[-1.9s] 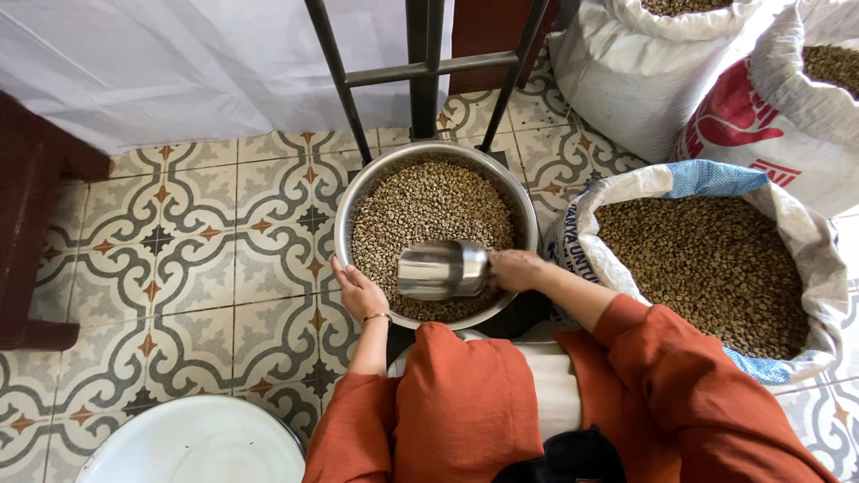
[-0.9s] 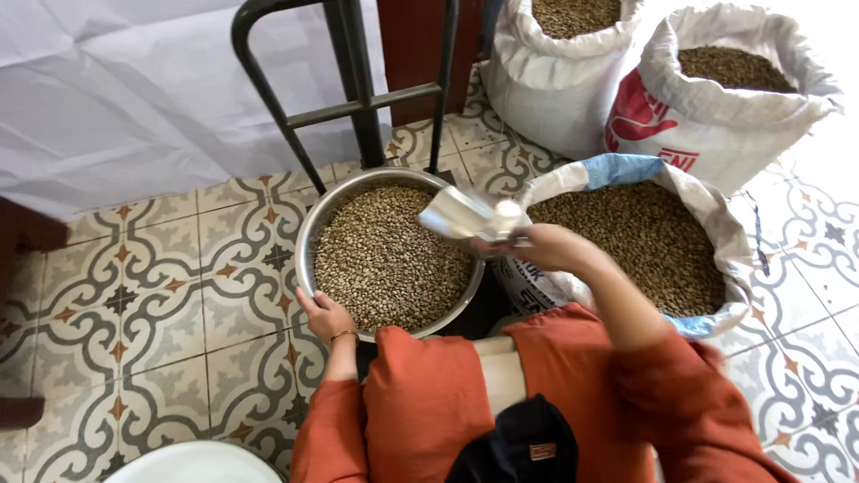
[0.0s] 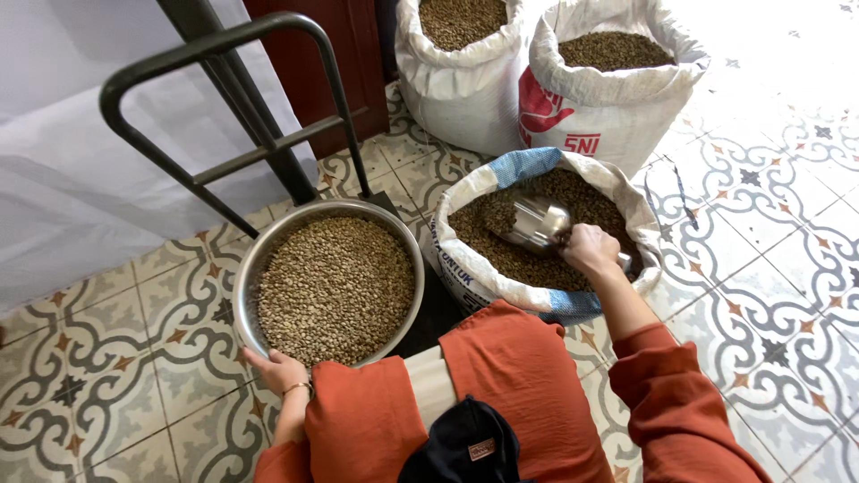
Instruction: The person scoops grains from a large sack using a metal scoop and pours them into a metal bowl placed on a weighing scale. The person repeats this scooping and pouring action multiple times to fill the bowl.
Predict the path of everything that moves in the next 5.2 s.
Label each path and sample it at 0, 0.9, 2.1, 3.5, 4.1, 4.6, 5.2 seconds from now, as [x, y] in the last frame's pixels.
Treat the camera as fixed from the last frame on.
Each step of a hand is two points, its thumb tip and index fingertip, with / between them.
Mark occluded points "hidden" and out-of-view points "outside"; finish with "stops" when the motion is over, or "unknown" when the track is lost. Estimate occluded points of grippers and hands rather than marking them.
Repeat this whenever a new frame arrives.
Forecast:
metal scoop: [542, 225] [412, 232] [552, 231] [386, 247] [609, 252] [546, 249] [433, 240]
left hand: [270, 351]/[239, 347] [287, 354]/[245, 349] [288, 356]/[241, 352] [298, 347]/[248, 343] stops
right hand: [568, 252]/[577, 247] [453, 234]/[457, 233] [588, 228]/[591, 235] [429, 235]/[430, 236] [658, 261]/[664, 262] [582, 258]/[579, 248] [472, 247]/[472, 240]

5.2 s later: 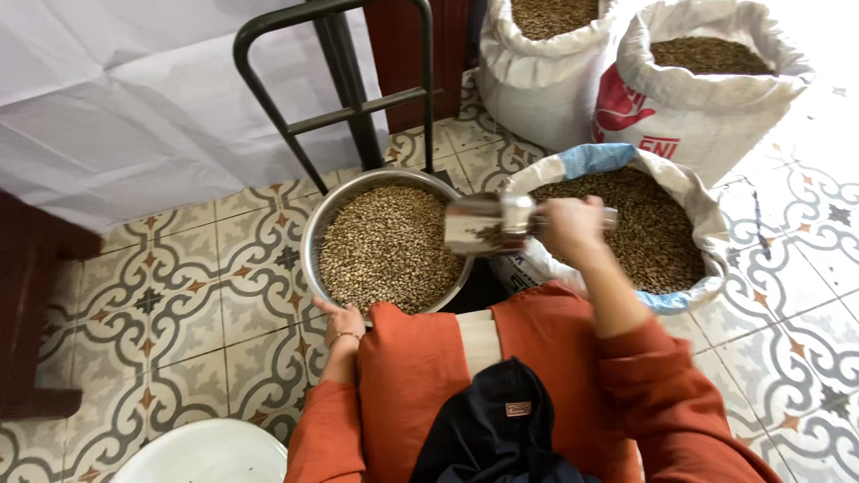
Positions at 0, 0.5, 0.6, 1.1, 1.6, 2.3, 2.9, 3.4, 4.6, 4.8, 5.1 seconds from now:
metal scoop: [498, 224] [511, 219] [564, 220] [611, 238] [599, 225] [451, 225] [608, 227] [585, 228] [460, 203] [524, 191] [593, 225]
right hand: [536, 237]/[536, 230] [570, 234]/[553, 224] [614, 246]/[603, 228] [666, 251]/[657, 257] [625, 261]/[632, 242] [488, 214]/[487, 211] [654, 246]/[646, 236] [617, 247]/[622, 249] [513, 188]/[510, 196] [571, 220]/[565, 196] [636, 246]/[631, 235]

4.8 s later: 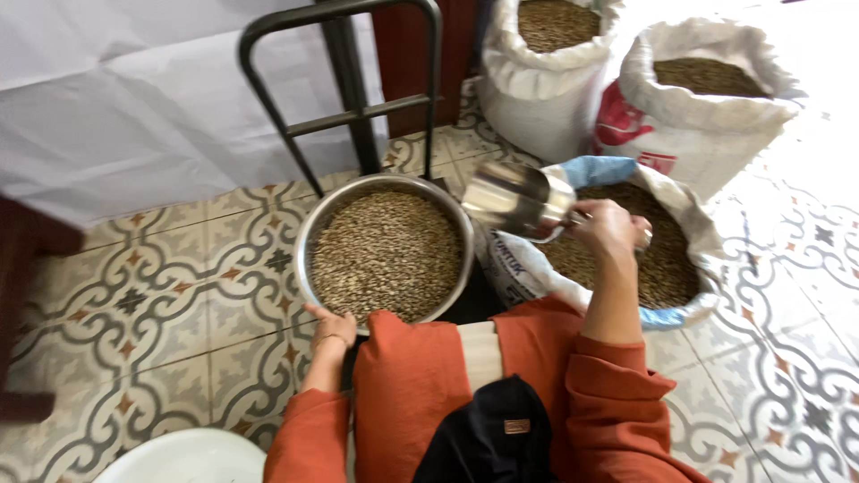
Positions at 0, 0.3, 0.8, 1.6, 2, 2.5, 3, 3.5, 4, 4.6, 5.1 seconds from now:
metal scoop: [523, 201] [589, 237] [570, 235] [530, 218] [458, 219] [591, 240] [565, 234] [576, 221] [465, 221] [600, 257] [626, 232]
right hand: [569, 232]/[564, 208] [631, 260]/[626, 249] [603, 245]/[606, 246] [564, 229]/[565, 220] [496, 208]/[493, 209] [624, 255]/[623, 246] [605, 259]/[604, 257] [599, 248]/[607, 236] [507, 213]/[506, 213] [620, 299]/[634, 300] [628, 276]/[638, 276]

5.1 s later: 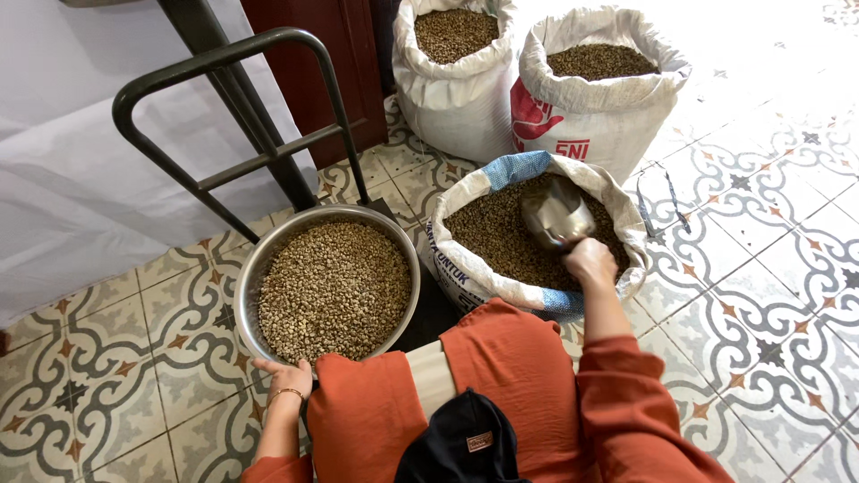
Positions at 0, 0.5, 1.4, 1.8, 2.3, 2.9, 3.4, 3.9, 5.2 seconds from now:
metal scoop: [561, 219] [532, 218] [386, 250] [474, 221] [565, 234] [515, 237] [519, 226] [445, 228] [518, 239]
left hand: [300, 362]/[250, 362] [300, 363]/[251, 362] [308, 358]/[263, 358] [309, 357]/[268, 357] [305, 360]/[257, 360] [302, 361]/[255, 362] [303, 357]/[258, 359] [304, 359]/[258, 358] [297, 365]/[250, 366]
right hand: [571, 260]/[582, 257] [546, 267]/[552, 263] [420, 249]/[423, 256] [506, 255]/[514, 242] [603, 235]/[606, 244] [559, 241]/[561, 246] [548, 260]/[554, 255] [481, 256]/[486, 244] [551, 244]/[553, 247]

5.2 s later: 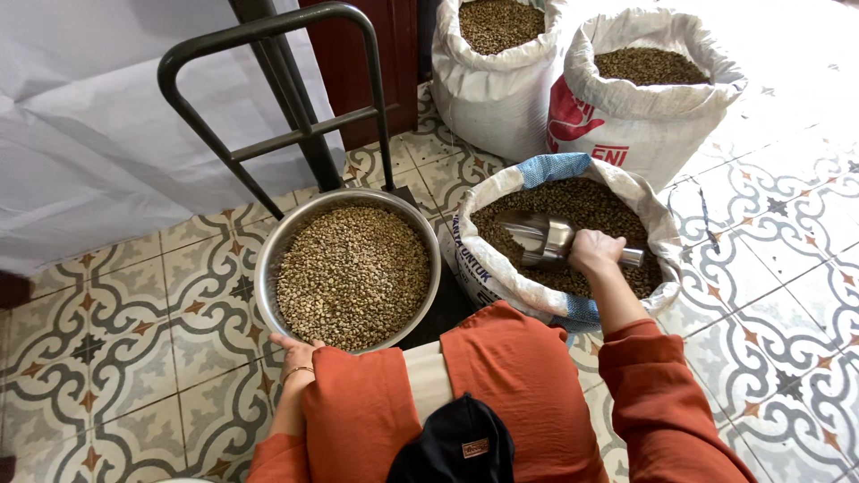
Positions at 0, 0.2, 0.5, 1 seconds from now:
metal scoop: [548, 240] [557, 241] [555, 223] [419, 239]
left hand: [315, 342]/[269, 337] [317, 343]/[270, 338] [315, 343]/[270, 337] [292, 336]/[256, 316]
right hand: [582, 249]/[582, 252] [593, 258]/[598, 258] [591, 256]/[588, 255] [458, 229]/[458, 233]

